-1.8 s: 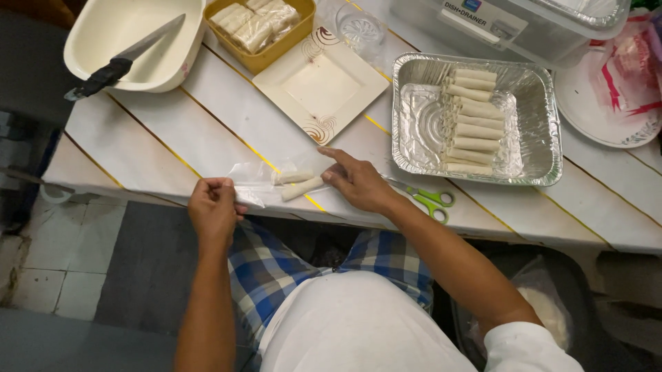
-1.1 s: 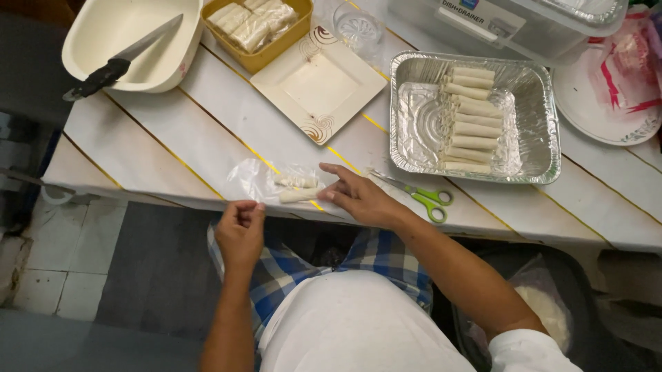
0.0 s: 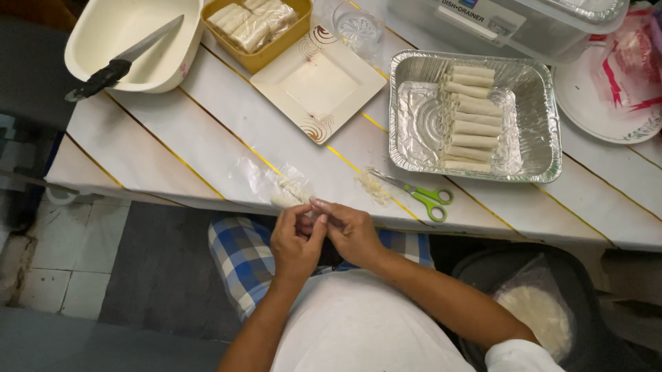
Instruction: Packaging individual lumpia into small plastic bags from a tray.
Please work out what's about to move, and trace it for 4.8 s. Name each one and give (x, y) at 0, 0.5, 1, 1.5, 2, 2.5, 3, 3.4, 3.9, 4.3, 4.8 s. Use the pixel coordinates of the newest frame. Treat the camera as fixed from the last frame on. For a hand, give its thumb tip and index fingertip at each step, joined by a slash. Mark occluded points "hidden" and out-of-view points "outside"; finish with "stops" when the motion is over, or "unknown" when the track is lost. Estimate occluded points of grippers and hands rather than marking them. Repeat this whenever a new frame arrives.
small clear plastic bag with lumpia: (277, 186) (277, 184) (282, 188) (283, 175) (288, 172) (288, 170) (272, 180) (265, 183) (264, 192) (267, 183) (264, 182)
left hand: (323, 217)/(310, 209) (312, 209)/(308, 208) (324, 223)/(324, 223) (280, 151)/(273, 153) (299, 214)/(297, 212) (299, 218)/(297, 215) (306, 222)/(307, 223) (307, 223)/(307, 223) (257, 199)/(248, 200) (223, 184)/(221, 187) (213, 170)/(190, 164)
right hand: (318, 223)/(309, 202) (315, 217)/(319, 205) (308, 214)/(310, 189) (283, 155)/(294, 156) (313, 189)/(312, 179) (307, 195)/(308, 177) (294, 186)/(293, 166) (291, 179)/(287, 168) (270, 197)/(279, 177) (274, 189)/(285, 171) (286, 180)/(288, 173)

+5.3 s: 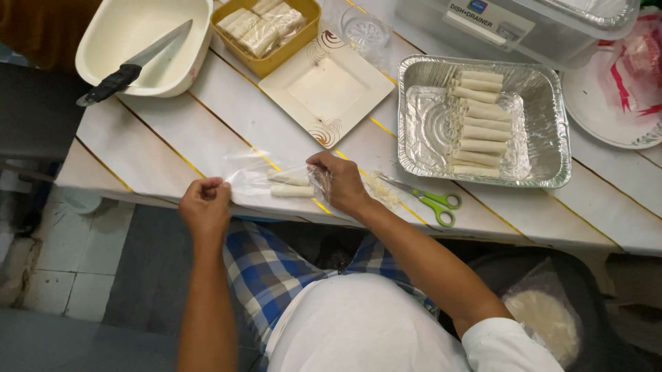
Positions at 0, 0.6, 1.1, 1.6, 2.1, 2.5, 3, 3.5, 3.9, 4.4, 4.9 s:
white lumpia roll: (488, 114) (488, 114) (488, 114) (488, 114) (488, 114) (484, 111) (482, 117) (477, 136) (370, 190) (356, 192) (329, 186)
left hand: (224, 186)/(220, 182) (221, 200)/(215, 198) (213, 198)/(201, 201) (223, 206)/(210, 207) (228, 204)/(212, 206) (227, 203)/(213, 204) (225, 206)/(212, 207) (296, 213)/(289, 210) (336, 200)/(319, 202) (321, 205)/(321, 211) (326, 208)/(326, 216)
right hand: (313, 169)/(308, 164) (316, 172)/(320, 158) (329, 176)/(329, 158) (555, 133)/(563, 118) (516, 117)/(514, 101) (498, 118)/(499, 103) (487, 121)/(495, 113) (474, 134)/(482, 126) (379, 197)/(377, 186) (364, 198)/(364, 188) (341, 195)/(345, 186)

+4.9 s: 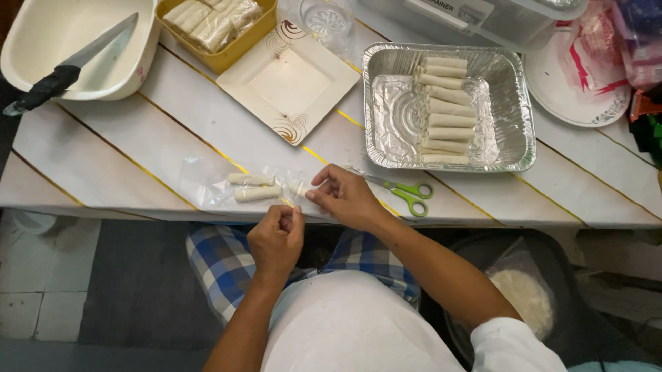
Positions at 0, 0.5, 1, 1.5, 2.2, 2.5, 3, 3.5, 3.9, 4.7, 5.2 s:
small clear plastic bag with lumpia: (246, 186) (242, 186) (242, 186) (241, 184) (239, 183) (248, 181) (258, 186) (254, 197) (253, 201) (253, 205) (254, 211)
white lumpia roll: (297, 186) (271, 178) (271, 179) (264, 171) (262, 170) (270, 171) (277, 171) (274, 175) (271, 177) (257, 180) (263, 185)
left hand: (296, 209)/(295, 217) (293, 208)/(291, 215) (291, 208)/(290, 216) (298, 210)/(296, 218) (269, 203)/(268, 195) (271, 186)/(270, 171) (265, 189)/(262, 174) (209, 207)/(184, 195) (197, 215)/(200, 219) (209, 242)/(216, 246) (194, 246)/(227, 220)
right hand: (310, 195)/(313, 184) (283, 176)/(287, 169) (292, 192)/(284, 169) (288, 178)/(284, 165) (301, 176)/(298, 171) (290, 188)/(293, 166) (302, 168)/(299, 156) (302, 163)/(298, 154) (295, 175)/(301, 168) (277, 163)/(281, 164) (283, 180)/(285, 180)

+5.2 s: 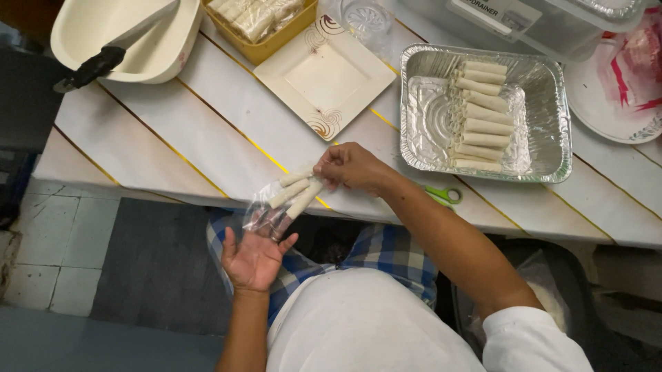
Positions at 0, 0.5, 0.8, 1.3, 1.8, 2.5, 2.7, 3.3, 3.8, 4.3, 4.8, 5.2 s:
small clear plastic bag with lumpia: (283, 200) (289, 205) (281, 208) (281, 206) (285, 211) (271, 207) (273, 204) (276, 212) (276, 212) (272, 218) (277, 225) (278, 229)
white lumpia roll: (297, 175) (289, 182) (276, 187) (302, 176) hidden hidden hidden hidden (293, 190) (305, 195) (303, 209) (299, 214)
left hand: (225, 230)/(258, 207) (218, 239)/(271, 205) (211, 238)/(263, 200) (203, 229)/(264, 188) (217, 221)/(274, 186) (208, 217)/(270, 177) (205, 218)/(265, 178) (210, 219)/(267, 179) (209, 222)/(263, 188) (185, 236)/(250, 189) (202, 231)/(264, 190) (204, 232)/(263, 196)
right hand: (317, 171)/(318, 172) (304, 168)/(293, 168) (293, 174)/(276, 171) (289, 152)/(272, 146) (285, 173)/(269, 169) (265, 171)/(241, 169) (268, 173)/(249, 164) (263, 168)/(261, 170) (279, 163)/(253, 151) (298, 158)/(302, 156) (263, 174)/(268, 177) (257, 189)/(248, 178)

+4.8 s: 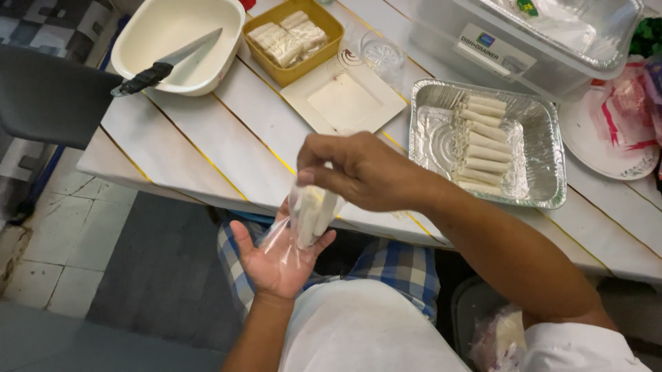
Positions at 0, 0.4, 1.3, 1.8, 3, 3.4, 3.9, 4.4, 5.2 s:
small clear plastic bag with lumpia: (303, 222) (304, 226) (289, 222) (286, 230) (291, 238) (291, 241) (292, 240) (300, 241) (316, 234)
white lumpia roll: (327, 210) (323, 214) (313, 207) (315, 211) (315, 222) (320, 224) (321, 225) (325, 233) (330, 225)
left hand: (232, 226)/(290, 195) (234, 228)/(289, 200) (215, 236)/(268, 201) (212, 234)/(267, 198) (226, 235)/(275, 205) (225, 232)/(278, 203) (227, 231)/(279, 203) (238, 228)/(289, 204) (257, 224)/(310, 217)
right hand: (302, 172)/(305, 175) (295, 184)/(289, 175) (302, 157)/(300, 161) (318, 172)/(317, 175) (336, 194)/(352, 210) (340, 200)/(346, 206) (348, 211)/(334, 198) (344, 225)/(335, 225) (342, 208)/(331, 212)

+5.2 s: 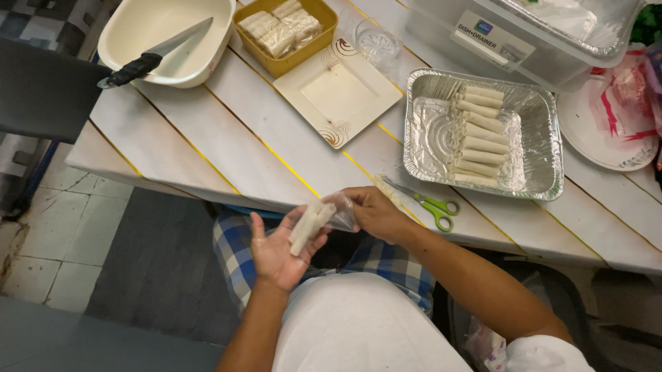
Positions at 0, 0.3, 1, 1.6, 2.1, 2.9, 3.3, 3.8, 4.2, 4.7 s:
small clear plastic bag with lumpia: (309, 225) (303, 221) (300, 211) (297, 175) (300, 178) (298, 178) (297, 176) stops
left hand: (249, 216)/(303, 208) (237, 214)/(290, 206) (243, 185)/(286, 184) (258, 146)/(246, 140) (338, 216)/(316, 207) (327, 218)/(324, 226) (315, 218)/(312, 225) (305, 217)/(301, 219) (305, 217)/(303, 222) (306, 209)/(302, 212)
right hand: (335, 198)/(323, 203) (340, 191)/(343, 225) (326, 195)/(315, 207) (332, 194)/(325, 191) (322, 202)/(327, 200) (318, 208)/(325, 183) (320, 204)/(321, 186) (314, 202)/(317, 187) (313, 199)/(319, 190) (327, 195)/(323, 186)

